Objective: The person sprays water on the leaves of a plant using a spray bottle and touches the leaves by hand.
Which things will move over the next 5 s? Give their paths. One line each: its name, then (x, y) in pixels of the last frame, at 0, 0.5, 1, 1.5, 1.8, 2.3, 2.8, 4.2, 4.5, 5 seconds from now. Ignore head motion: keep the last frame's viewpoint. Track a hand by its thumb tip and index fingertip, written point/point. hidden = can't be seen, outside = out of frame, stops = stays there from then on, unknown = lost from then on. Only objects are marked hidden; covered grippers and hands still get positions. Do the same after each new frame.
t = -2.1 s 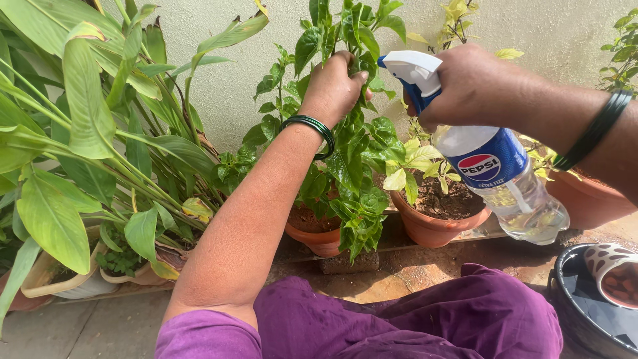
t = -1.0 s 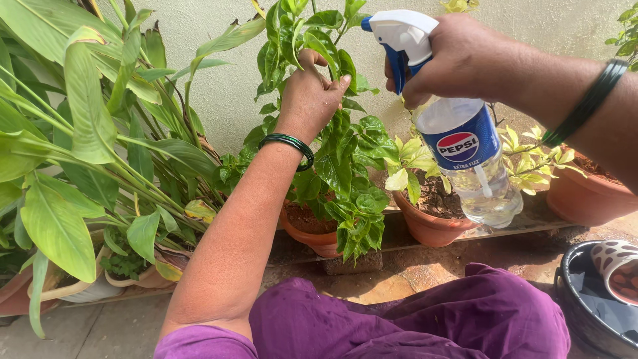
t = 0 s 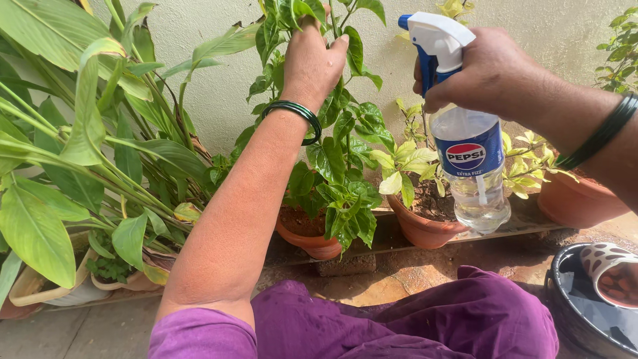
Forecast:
Pepsi spray bottle: (466, 143) (488, 116) (478, 124) (479, 131) (491, 128) (501, 118) (492, 121) (498, 125) (508, 121) (510, 125)
left hand: (346, 40)/(324, 28) (337, 37)/(336, 29) (349, 42)/(340, 29) (376, 16)/outside (371, 1)/(379, 3) (389, 19)/(382, 25) (371, 20)/(375, 23) (387, 35)/(380, 28) (388, 34)/(377, 29) (384, 28)/(379, 31)
right hand: (429, 107)/(421, 86) (447, 86)/(440, 58) (436, 91)/(425, 62) (441, 99)/(433, 71) (448, 98)/(448, 67) (449, 94)/(447, 54) (442, 90)/(439, 61) (448, 95)/(451, 61) (451, 94)/(449, 52) (453, 100)/(449, 55)

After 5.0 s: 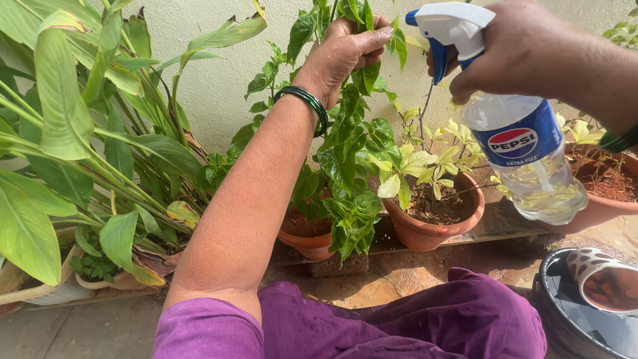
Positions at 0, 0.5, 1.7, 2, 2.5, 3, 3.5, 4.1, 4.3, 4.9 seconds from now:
Pepsi spray bottle: (514, 131) (512, 130) (519, 141) (512, 142) (527, 145) (518, 149) (507, 145) (500, 150) (506, 146) (504, 158)
left hand: (391, 30)/(384, 32) (383, 47)/(387, 29) (387, 51)/(387, 30) (389, 52)/(387, 31) (402, 65)/(393, 35) (406, 66)/(392, 41) (376, 54)/(372, 42) (383, 59)/(384, 43) (385, 64)/(386, 47) (385, 67)/(387, 44)
right hand: (458, 104)/(454, 59) (457, 102)/(451, 51) (458, 109)/(463, 74) (458, 111)/(466, 74) (463, 107)/(471, 77) (459, 114)/(461, 82) (452, 113)/(461, 81) (447, 116)/(459, 89) (451, 113)/(458, 84) (448, 126)/(445, 92)

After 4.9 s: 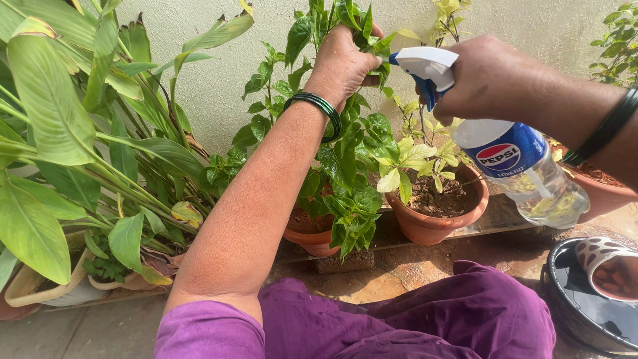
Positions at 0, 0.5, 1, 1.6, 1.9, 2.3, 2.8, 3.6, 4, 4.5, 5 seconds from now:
Pepsi spray bottle: (502, 148) (493, 145) (504, 143) (503, 143) (484, 144) (487, 138) (492, 134) (482, 122) (470, 145) (494, 193) (529, 190)
left hand: (379, 59)/(380, 36) (379, 59)/(376, 34) (374, 61)/(373, 33) (378, 57)/(373, 34) (368, 52)/(371, 24) (374, 39)/(371, 29) (383, 33)/(374, 30) (367, 41)/(354, 23) outside outside outside
right hand: (444, 116)/(441, 82) (442, 115)/(452, 86) (444, 110)/(448, 78) (446, 109)/(448, 79) (435, 114)/(442, 84) (436, 109)/(445, 81) (434, 101)/(436, 73) (451, 90)/(459, 57) (443, 116)/(445, 83) (463, 158)/(464, 130) (493, 159)/(487, 124)

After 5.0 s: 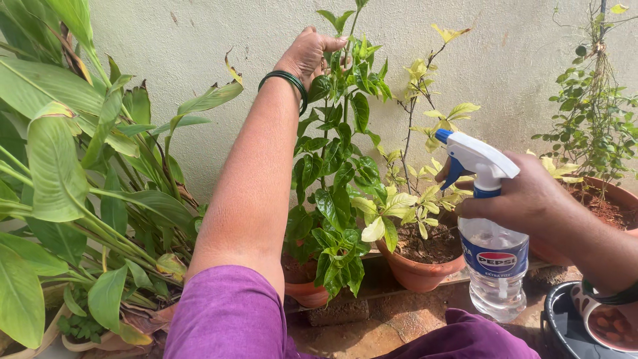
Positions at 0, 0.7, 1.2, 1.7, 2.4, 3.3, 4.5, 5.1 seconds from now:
Pepsi spray bottle: (493, 239) (546, 201) (543, 185) (529, 182) (519, 183) (517, 186) (517, 173) (504, 170)
left hand: (343, 39)/(328, 30) (365, 30)/(387, 63) (406, 55)/(392, 73) (399, 79)/(397, 68) (377, 65)/(390, 68) (372, 81)/(375, 67) (355, 102)/(353, 53) (350, 100)/(348, 48)
right hand: (458, 210)/(449, 176) (496, 166)/(489, 133) (482, 141)/(487, 102) (468, 141)/(480, 106) (457, 139)/(468, 105) (460, 144)/(462, 102) (448, 134)/(439, 85) (433, 132)/(425, 92)

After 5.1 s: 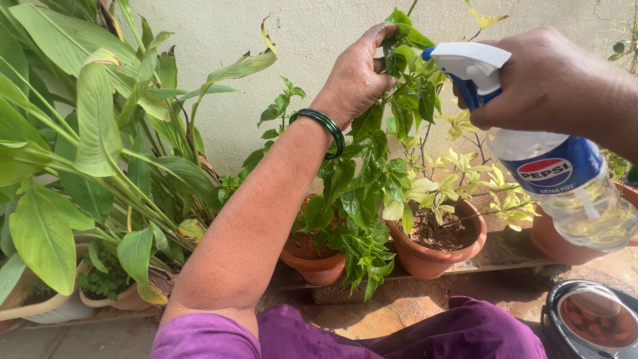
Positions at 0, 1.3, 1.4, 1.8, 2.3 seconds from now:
Pepsi spray bottle: (547, 161) (532, 145) (534, 141) (538, 150) (527, 148)
left hand: (395, 82)/(399, 30) (390, 56)/(396, 39) (384, 61)/(393, 36) (382, 55)/(388, 42) (388, 39)/(381, 34)
right hand: (479, 118)/(475, 78) (472, 105)/(484, 74) (476, 103)/(484, 72) (469, 107)/(474, 69) (466, 108)/(474, 76)

